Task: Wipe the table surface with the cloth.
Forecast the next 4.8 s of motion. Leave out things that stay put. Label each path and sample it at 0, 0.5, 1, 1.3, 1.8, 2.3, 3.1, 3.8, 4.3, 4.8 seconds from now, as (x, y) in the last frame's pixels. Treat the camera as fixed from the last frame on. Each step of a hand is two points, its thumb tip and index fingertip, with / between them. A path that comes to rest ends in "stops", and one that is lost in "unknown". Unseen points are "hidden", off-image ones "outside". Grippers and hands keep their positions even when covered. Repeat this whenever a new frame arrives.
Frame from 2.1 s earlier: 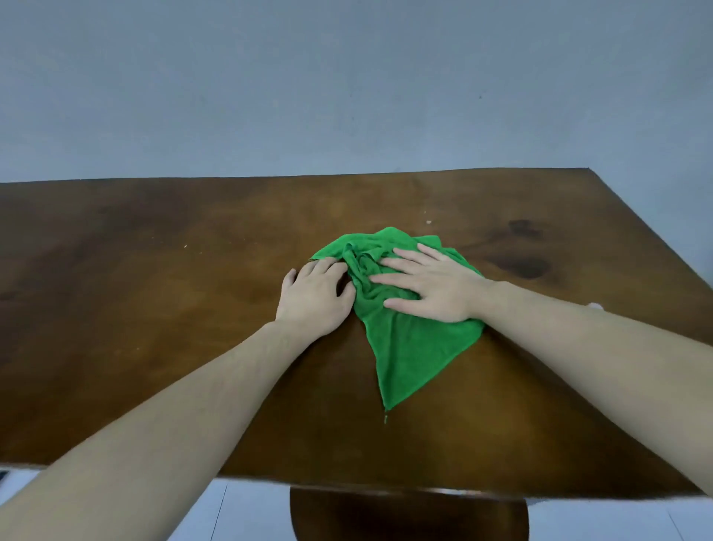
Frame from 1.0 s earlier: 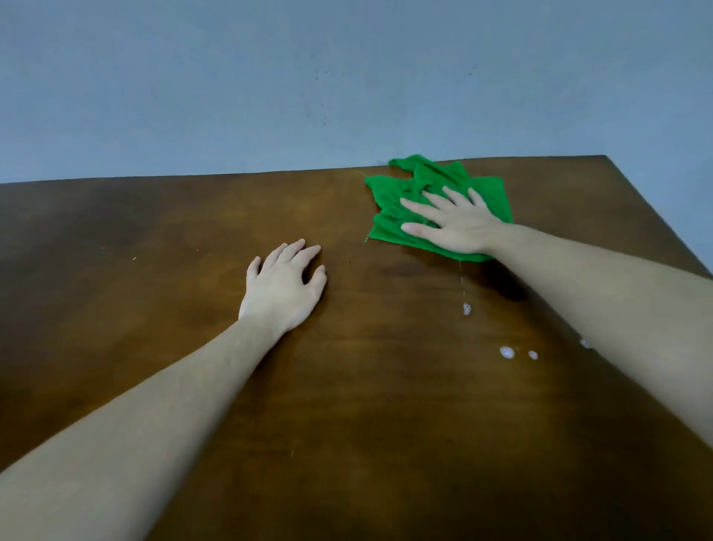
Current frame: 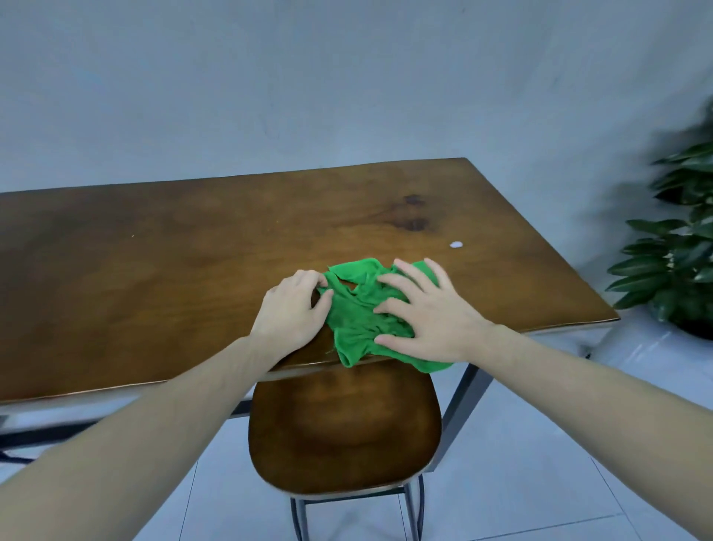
green cloth: (384, 312) (431, 256) (399, 184) (396, 177) (424, 180) (476, 268) (484, 215) (444, 170) (464, 183) (455, 172)
left hand: (328, 290)/(326, 288) (381, 227)/(377, 232) (376, 213)/(366, 211) (376, 212)/(366, 210) (373, 214)/(368, 211) (411, 249)/(407, 244) (441, 205)/(435, 203) (441, 189)/(430, 186) stops
right hand: (378, 337)/(372, 315) (431, 274)/(404, 255) (391, 185)/(382, 177) (383, 175)/(371, 167) (404, 189)/(406, 175) (464, 304)/(437, 276) (480, 225)/(454, 213) (444, 169)/(435, 165) (464, 181)/(473, 171) (460, 164)/(457, 161)

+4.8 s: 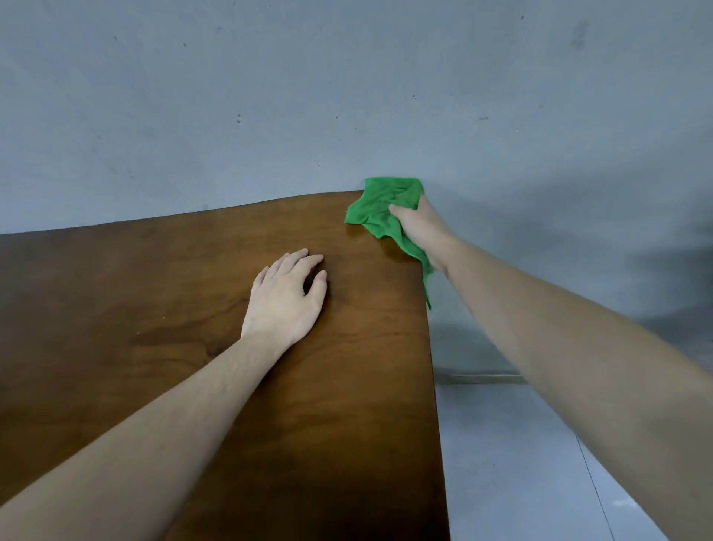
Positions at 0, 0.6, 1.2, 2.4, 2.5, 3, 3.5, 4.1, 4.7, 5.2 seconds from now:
green cloth: (388, 214) (417, 416) outside outside outside outside outside outside outside outside
left hand: (321, 270)/(320, 255) (318, 434)/(336, 393) outside outside outside outside outside outside outside outside
right hand: (389, 205)/(397, 193) (417, 428)/(424, 387) outside outside outside outside outside outside outside outside

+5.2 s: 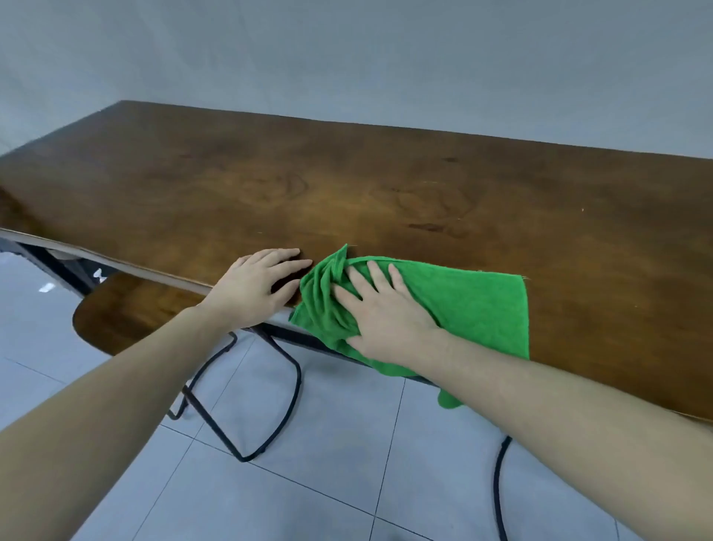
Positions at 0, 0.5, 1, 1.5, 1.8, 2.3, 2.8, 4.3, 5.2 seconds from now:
green cloth: (412, 316) (337, 305) (266, 287) (162, 255) (161, 259) (88, 234) (26, 227) outside (129, 143)
left hand: (297, 279)/(310, 259) (181, 260)/(200, 244) (110, 246)/(135, 231) (77, 223)/(101, 211) (68, 215)/(96, 203) (16, 208)/(45, 197) outside outside (47, 128)/(58, 128)
right hand: (341, 332)/(331, 277) (296, 328)/(290, 270) (218, 307)/(217, 246) (100, 267)/(99, 223) (159, 286)/(107, 235) (60, 255)/(39, 208) (30, 248)/outside outside (101, 109)/(127, 111)

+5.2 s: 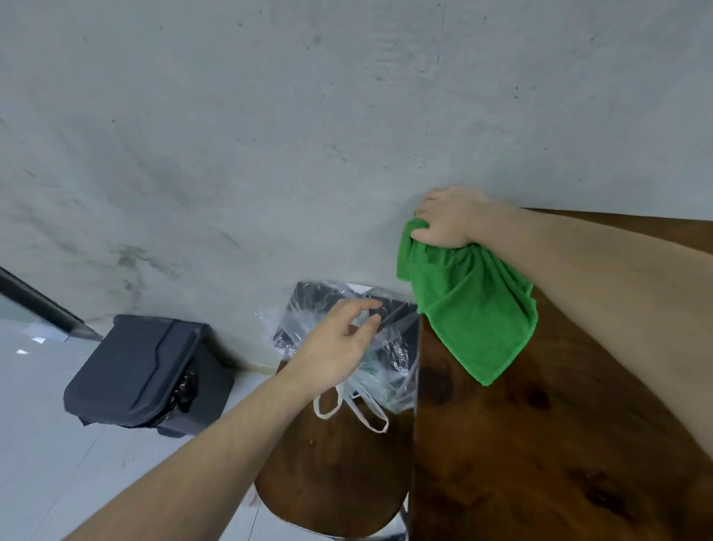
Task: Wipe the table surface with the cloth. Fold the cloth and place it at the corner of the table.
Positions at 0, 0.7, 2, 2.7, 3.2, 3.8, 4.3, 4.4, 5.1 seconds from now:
green cloth: (468, 292) (498, 432) outside outside outside hidden hidden outside outside
left hand: (376, 314)/(383, 303) (419, 393)/(426, 366) outside/(585, 522) outside unknown
right hand: (409, 231)/(417, 217) (438, 419)/(420, 356) outside unknown

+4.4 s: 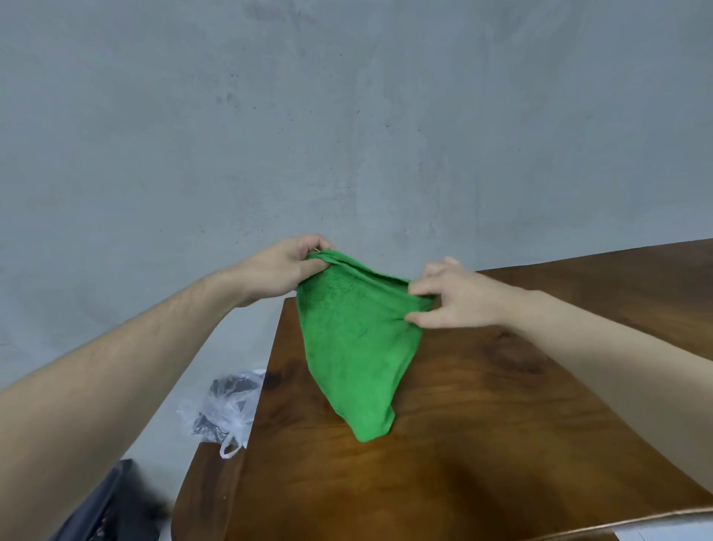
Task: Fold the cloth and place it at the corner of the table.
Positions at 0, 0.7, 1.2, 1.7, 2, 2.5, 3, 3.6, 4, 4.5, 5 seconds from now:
green cloth: (360, 335) (365, 304) (367, 427) (374, 405) (374, 408) (335, 338) (323, 310) (317, 302) (321, 300) (313, 272) (318, 307)
left hand: (326, 259)/(337, 263) (317, 279)/(324, 277) (321, 411)/(327, 412) (333, 375)/(332, 373) (333, 380)/(333, 381) (298, 316)/(301, 314) (293, 294)/(287, 293) (310, 316)/(303, 314) (303, 314)/(300, 308) (285, 266)/(288, 264) (293, 332)/(299, 325)
right hand: (406, 318)/(421, 312) (422, 290)/(421, 281) (437, 435)/(433, 413) (407, 372)/(419, 358) (409, 378)/(411, 369) (363, 313)/(365, 300) (350, 288)/(354, 280) (347, 314)/(344, 305) (335, 273)/(331, 271) (341, 250)/(339, 248) (354, 316)/(349, 311)

